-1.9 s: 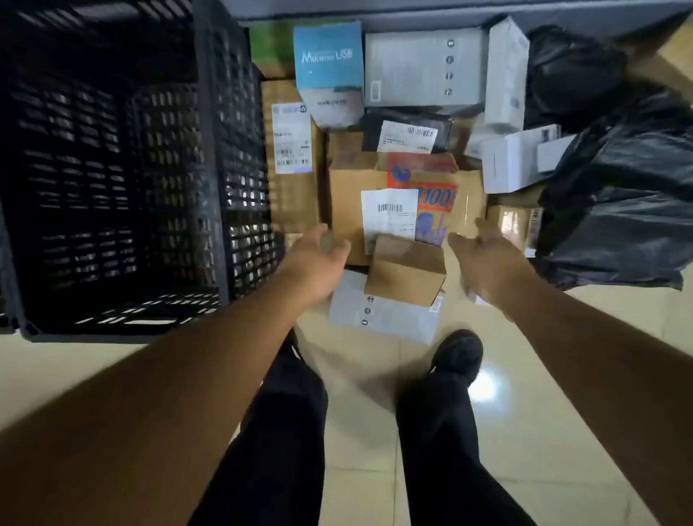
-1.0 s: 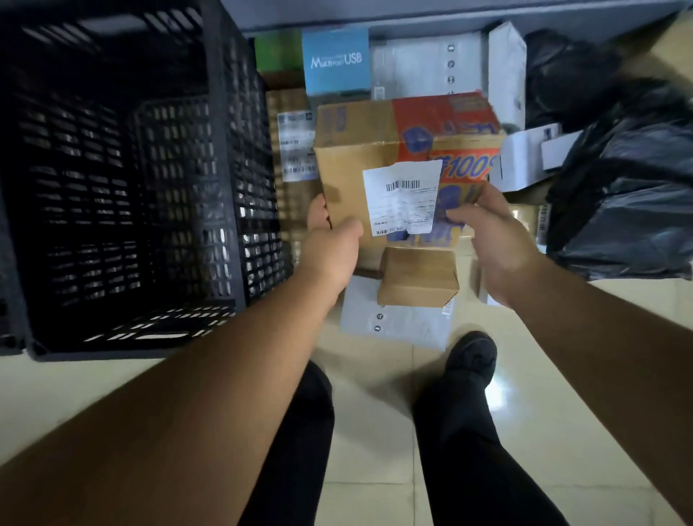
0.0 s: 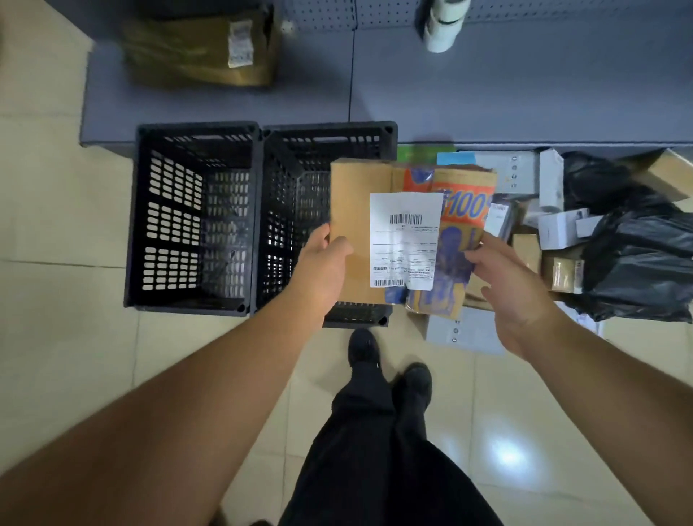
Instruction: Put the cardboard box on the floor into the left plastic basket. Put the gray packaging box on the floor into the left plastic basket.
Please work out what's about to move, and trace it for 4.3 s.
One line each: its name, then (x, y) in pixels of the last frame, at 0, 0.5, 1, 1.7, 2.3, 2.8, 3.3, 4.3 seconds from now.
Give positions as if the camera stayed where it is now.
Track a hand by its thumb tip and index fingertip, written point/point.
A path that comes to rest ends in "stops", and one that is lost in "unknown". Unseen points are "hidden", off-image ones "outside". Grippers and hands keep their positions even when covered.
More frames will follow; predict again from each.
cardboard box with orange and blue print: (409, 236) (281, 246) (168, 230) (173, 195) (208, 203) (215, 192) stops
left hand: (346, 246)/(334, 225) (220, 258)/(233, 240) (109, 234)/(133, 222) (127, 202)/(129, 196) (181, 204)/(180, 197) (197, 199)/(190, 188) (212, 206)/(213, 204) (169, 203)/(170, 185)
right hand: (468, 257)/(461, 243) (330, 245)/(316, 236) (202, 235)/(196, 238) (192, 191)/(191, 195) (215, 199)/(225, 202) (223, 188)/(231, 189) (221, 201)/(234, 194) (174, 181)/(220, 171)

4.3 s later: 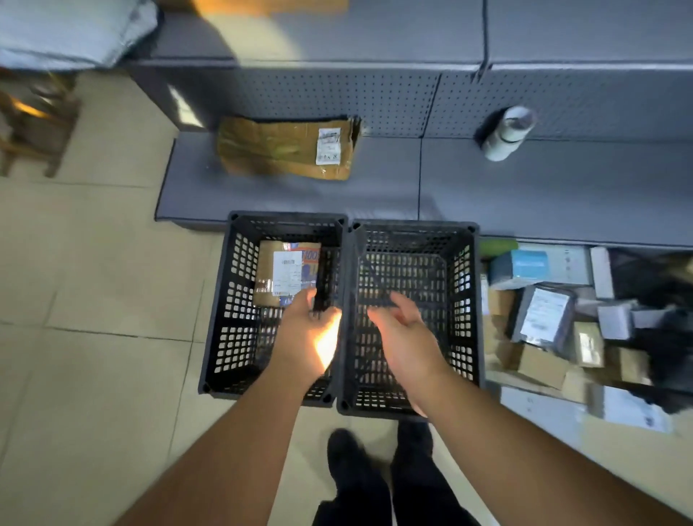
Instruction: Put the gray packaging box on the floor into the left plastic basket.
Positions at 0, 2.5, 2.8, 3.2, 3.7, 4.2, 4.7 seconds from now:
gray packaging box: (541, 414) (559, 416) (551, 417) (587, 423) outside outside outside
left hand: (332, 314)/(331, 296) (529, 393)/(514, 390) (511, 389)/(498, 395) (541, 390)/(526, 394) (633, 374)/(624, 376) outside outside
right hand: (371, 306)/(387, 288) (614, 405)/(605, 416) (588, 399)/(582, 414) (626, 408)/(609, 425) outside outside outside

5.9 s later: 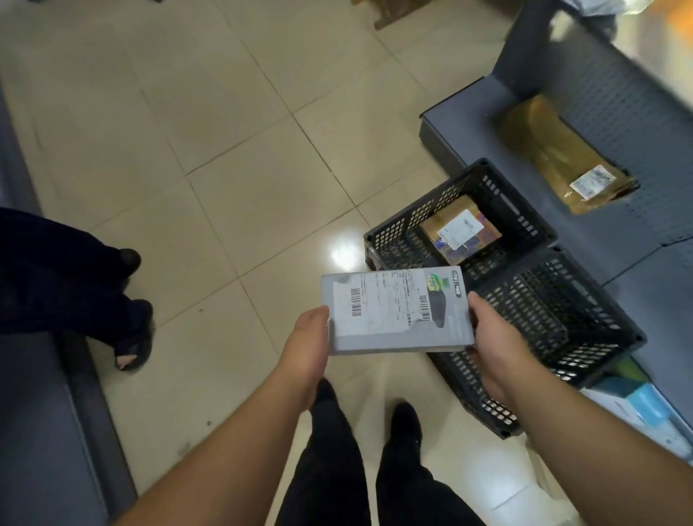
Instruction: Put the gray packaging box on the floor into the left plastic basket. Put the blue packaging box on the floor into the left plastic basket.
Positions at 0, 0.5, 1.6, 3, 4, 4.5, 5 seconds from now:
gray packaging box: (397, 310) (363, 249) (443, 247) (425, 255) stops
left hand: (324, 311)/(332, 312) (302, 232)/(311, 240) (422, 216)/(416, 218) (406, 255)/(415, 246) (405, 254)/(415, 230) (486, 316)/(505, 294) (611, 524)/(618, 477)
right hand: (465, 296)/(447, 305) (422, 244)/(407, 255) (481, 258)/(466, 280) (439, 271)/(446, 275) (518, 318)/(521, 324) (592, 450)/(591, 441) outside

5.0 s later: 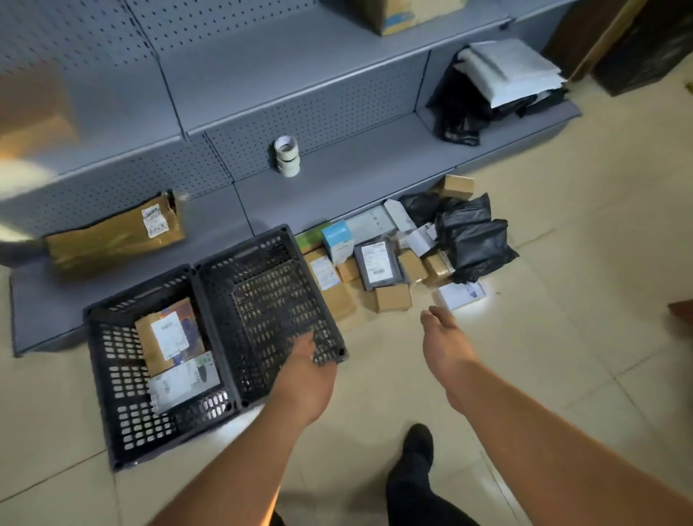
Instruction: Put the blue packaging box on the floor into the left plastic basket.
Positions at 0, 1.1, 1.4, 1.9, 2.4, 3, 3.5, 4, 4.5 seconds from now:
blue and white USB packaging box: (338, 241) (338, 241) (338, 241) (338, 241) (336, 238) (336, 222) (341, 209) (384, 212) (354, 298)
left hand: (330, 358)/(310, 332) (373, 235)/(359, 225) (364, 229)/(347, 223) (351, 233)/(335, 226) (338, 236)/(329, 231) (343, 226)/(328, 219) (347, 206)/(322, 209) (372, 230)/(367, 233) (375, 346)/(351, 348)
right hand: (432, 315)/(426, 306) (441, 202)/(436, 209) (413, 190)/(408, 202) (373, 205)/(372, 219) (353, 221)/(352, 237) (352, 196)/(346, 209) (343, 165)/(336, 180) (401, 161)/(404, 183) (337, 232)/(353, 259)

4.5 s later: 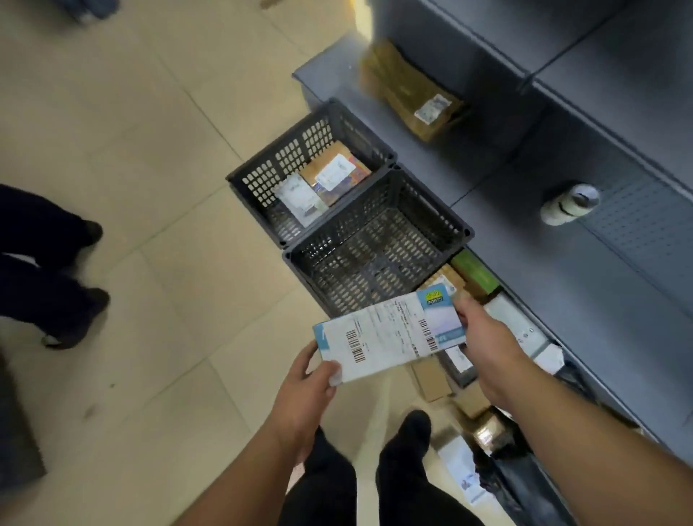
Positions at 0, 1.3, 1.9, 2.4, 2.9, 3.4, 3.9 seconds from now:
blue and white USB packaging box: (390, 334) (82, 224) (59, 163) (145, 131) (228, 141) (271, 176) (274, 202)
left hand: (336, 372)/(330, 344) (27, 258)/(64, 262) (10, 182)/(42, 187) (103, 117)/(118, 126) (206, 118)/(210, 119) (263, 155)/(263, 159) (271, 186)/(265, 184)
right hand: (459, 294)/(432, 323) (111, 174)/(109, 194) (92, 130)/(96, 146) (185, 131)/(185, 129) (265, 155)/(262, 164) (298, 186)/(299, 197) (292, 209)/(296, 222)

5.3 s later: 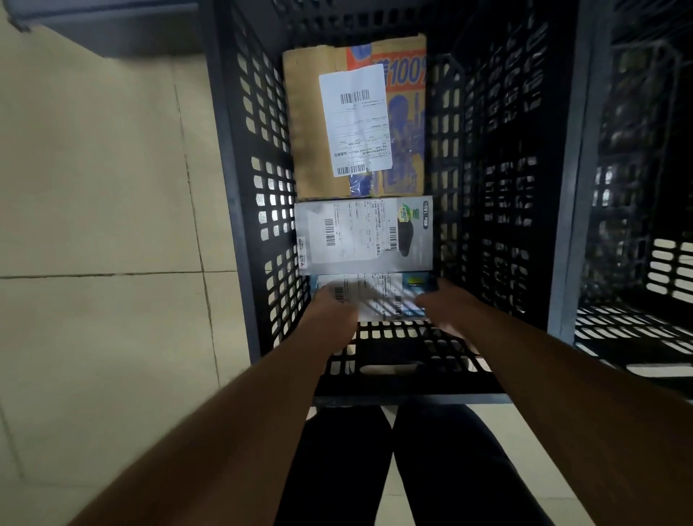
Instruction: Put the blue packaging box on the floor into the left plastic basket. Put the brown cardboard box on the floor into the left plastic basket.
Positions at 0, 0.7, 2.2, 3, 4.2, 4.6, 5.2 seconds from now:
left hand: (347, 308)/(361, 307) (386, 386)/(375, 308) unknown
right hand: (420, 301)/(425, 293) (502, 403)/(499, 353) unknown

